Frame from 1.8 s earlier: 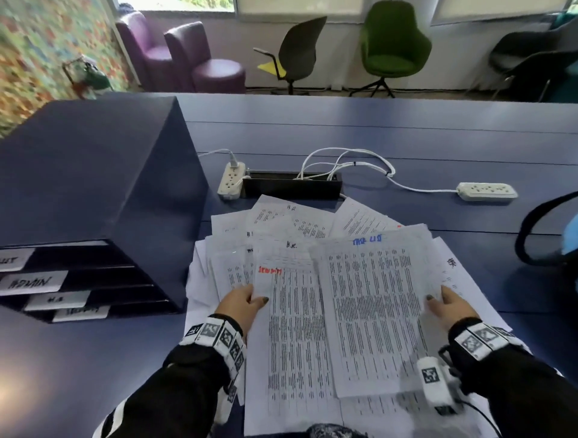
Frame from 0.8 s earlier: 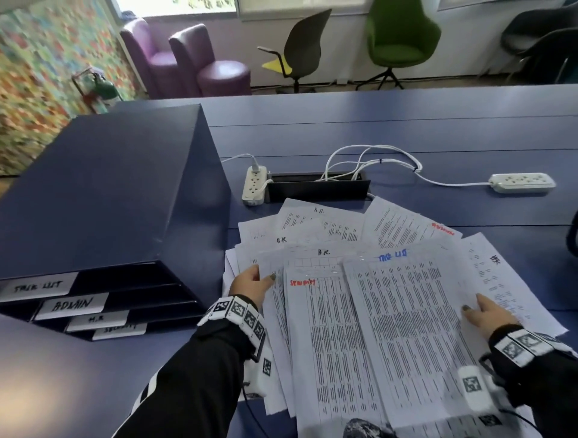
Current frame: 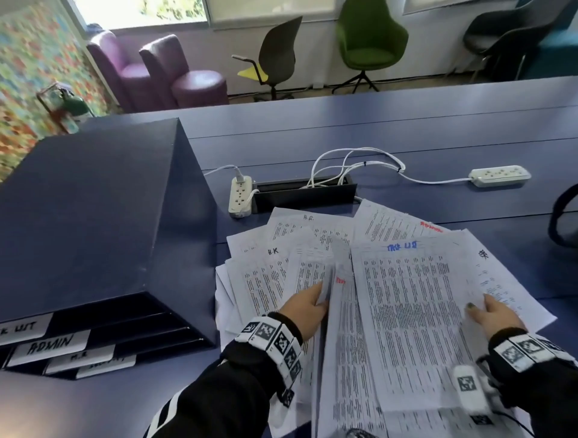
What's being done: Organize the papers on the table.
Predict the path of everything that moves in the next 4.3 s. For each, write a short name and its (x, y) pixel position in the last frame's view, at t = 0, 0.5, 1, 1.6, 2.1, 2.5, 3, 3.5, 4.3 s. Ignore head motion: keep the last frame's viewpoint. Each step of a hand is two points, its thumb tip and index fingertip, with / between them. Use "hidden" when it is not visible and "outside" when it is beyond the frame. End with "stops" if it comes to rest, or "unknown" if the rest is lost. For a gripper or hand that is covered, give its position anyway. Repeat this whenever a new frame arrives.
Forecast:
papers with blue TASK LIST heading: (415, 321) (413, 323) (410, 322) (410, 323) (392, 324) stops
sheet with red SECURITY heading: (348, 357) (356, 345) (339, 368) stops
sheets with black H.R. heading: (262, 280) (262, 280) (259, 271) (263, 276) (259, 277) (275, 265) (269, 269) (266, 267) (283, 269)
left hand: (329, 298)/(338, 287) (341, 278)/(348, 284) (310, 286)/(292, 275) (302, 298)/(306, 297) (264, 313)/(268, 293) (272, 302)/(257, 272) (254, 279)/(254, 272) (257, 293)/(250, 273) (291, 323)/(279, 304)
right hand: (470, 307)/(471, 303) (473, 310)/(482, 306) (470, 309)/(477, 305) (470, 310)/(472, 309) (442, 303)/(447, 302) (444, 304)/(448, 301) stops

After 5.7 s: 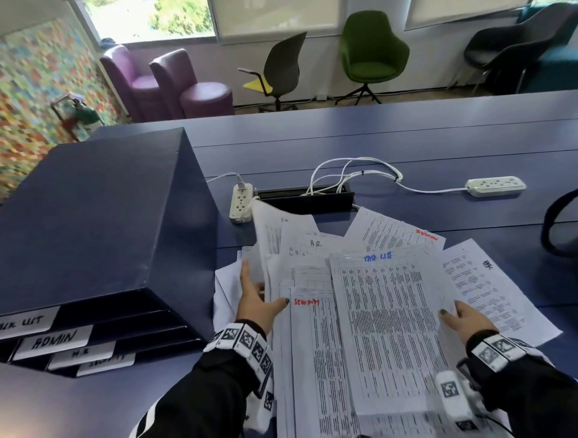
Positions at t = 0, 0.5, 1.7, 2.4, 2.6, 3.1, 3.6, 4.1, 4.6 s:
second sheet with red ADMIN heading: hidden hidden hidden (338, 265) (357, 278) (326, 265) hidden hidden hidden
sheets with black H.R. heading: (289, 253) (330, 258) (288, 247) (352, 219) (380, 234) (346, 215) (292, 243) (306, 240) (289, 244)
left hand: (287, 302)/(256, 262) (320, 307)/(323, 288) (256, 308)/(241, 294) (326, 304)/(328, 276) (348, 321)/(344, 290) (298, 278)/(313, 288) (268, 296)/(238, 287) (280, 285)/(258, 267) (256, 292)/(245, 287)

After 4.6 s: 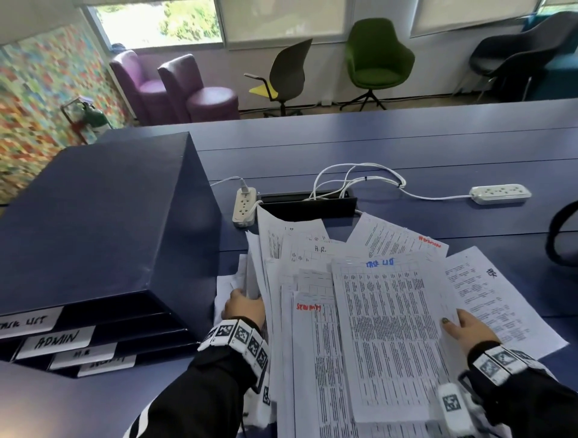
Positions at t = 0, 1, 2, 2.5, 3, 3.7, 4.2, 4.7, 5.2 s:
papers with blue TASK LIST heading: (391, 337) (390, 337) (390, 337) (389, 337) (388, 338) (430, 333) stops
sheet with red ADMIN heading: hidden hidden hidden hidden (259, 207) (316, 306) (290, 299) (353, 299) (338, 316)
second sheet with red ADMIN heading: hidden hidden hidden hidden hidden (377, 316) (255, 306) stops
sheets with black H.R. heading: (291, 248) (300, 245) (301, 243) (304, 240) (310, 235) (300, 231) stops
left hand: (257, 297)/(247, 291) (266, 302)/(256, 297) (271, 301)/(263, 298) (255, 295)/(260, 306) (216, 207)/(221, 214) (273, 254)/(273, 269) (253, 249)/(255, 247) (327, 319)/(335, 317) (304, 341)/(319, 342)
right hand: (443, 321)/(447, 316) (444, 322)/(447, 317) (441, 321)/(443, 317) (441, 321)/(444, 316) (442, 322)/(445, 317) (483, 328)/(490, 325) stops

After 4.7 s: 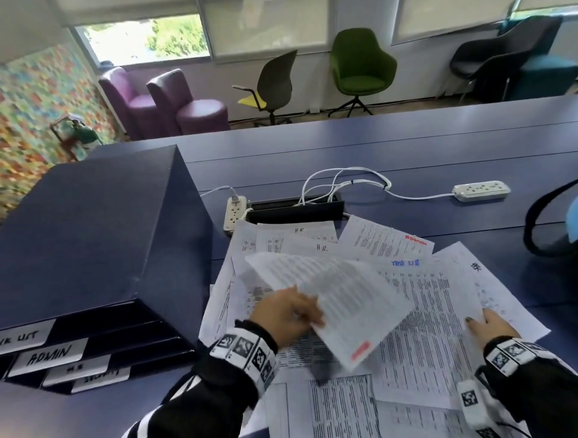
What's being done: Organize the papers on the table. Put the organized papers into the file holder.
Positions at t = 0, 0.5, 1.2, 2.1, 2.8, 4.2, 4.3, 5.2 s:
papers with blue TASK LIST heading: (423, 332) (421, 332) (470, 244) (301, 330) outside (65, 411) (61, 404) (43, 339)
sheet with red ADMIN heading: (339, 298) (327, 315) (330, 308) hidden (305, 313) stops
left hand: (316, 320)/(324, 317) (296, 343)/(311, 343) (324, 316)/(315, 300) (241, 324)/(244, 304) outside/(165, 423) outside/(32, 428) outside/(29, 417) outside
right hand: (468, 321)/(475, 320) (469, 321)/(476, 320) (543, 231)/(537, 224) (352, 315)/(359, 326) outside (108, 372)/(120, 383) (115, 357)/(124, 367) (113, 339)/(101, 337)

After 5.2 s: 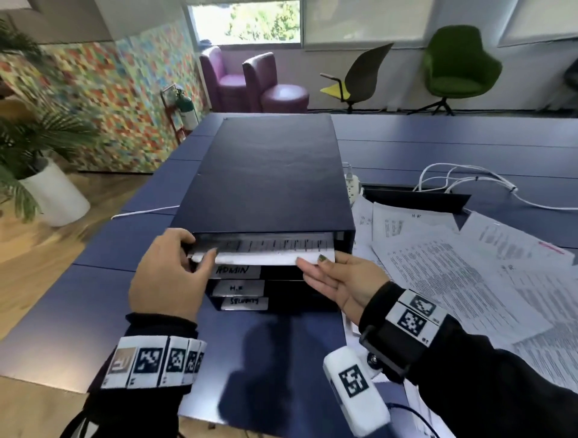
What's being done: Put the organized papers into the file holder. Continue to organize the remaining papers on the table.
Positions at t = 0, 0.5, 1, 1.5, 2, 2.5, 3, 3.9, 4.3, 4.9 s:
papers with blue TASK LIST heading: (264, 248) (272, 244) (314, 236) (301, 235) hidden hidden hidden hidden hidden hidden
sheet with red ADMIN heading: (456, 284) (456, 284) (456, 284) (456, 284) (469, 289) (506, 301) (494, 329) (458, 336) (459, 332) (491, 310)
second sheet with red ADMIN heading: (377, 283) (377, 283) (377, 283) (377, 283) (377, 283) (377, 283) (377, 283) (424, 274) (453, 265) (526, 364)
left hand: (210, 247)/(195, 244) (264, 261)/(279, 254) (289, 248)/(274, 268) (385, 307)/(394, 306) (425, 336)/(444, 314) (496, 320)/(510, 280) (446, 284)/(448, 284) (425, 288)/(430, 294) (431, 282)/(437, 273) (456, 270)/(464, 261)
right hand: (316, 262)/(312, 257) (339, 295)/(330, 294) (417, 327)/(410, 326) (504, 339)/(512, 329) (526, 337)/(531, 340) (546, 292)/(536, 285) (527, 311)/(519, 299) (492, 313)/(501, 313) (513, 306)/(513, 302) (540, 279)/(531, 278)

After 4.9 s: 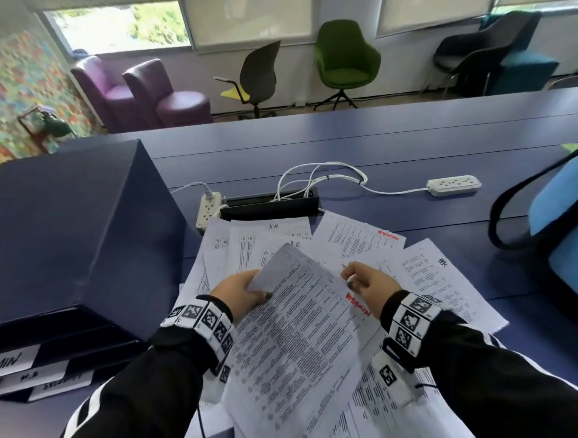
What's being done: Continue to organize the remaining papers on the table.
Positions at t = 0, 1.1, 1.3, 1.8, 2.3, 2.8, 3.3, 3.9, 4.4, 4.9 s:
sheet with red ADMIN heading: (294, 334) (289, 315) (290, 310) (297, 314) (294, 332) (261, 339) hidden hidden hidden hidden
second sheet with red ADMIN heading: (348, 370) (286, 257) (287, 255) (290, 246) hidden hidden hidden hidden hidden hidden
third sheet with red ADMIN heading: (357, 237) (357, 237) (353, 234) (345, 209) (367, 160) (331, 352) (322, 359) (365, 365) (379, 370) (372, 363)
left hand: (272, 293)/(277, 283) (256, 287)/(253, 276) (257, 283)/(254, 271) (266, 281)/(266, 269) (253, 296)/(254, 284) (260, 313)/(255, 305) (284, 329)/(272, 310) (290, 337)/(289, 323) (263, 331)/(253, 309) (280, 334)/(274, 326)
right hand: (353, 281)/(341, 283) (390, 238)/(395, 233) (387, 240)/(389, 240) (380, 194)/(381, 190) (454, 124)/(462, 119) (371, 284)/(372, 280) (369, 308)/(374, 313) (401, 319)/(402, 305) (417, 329)/(418, 324) (407, 321)/(406, 308)

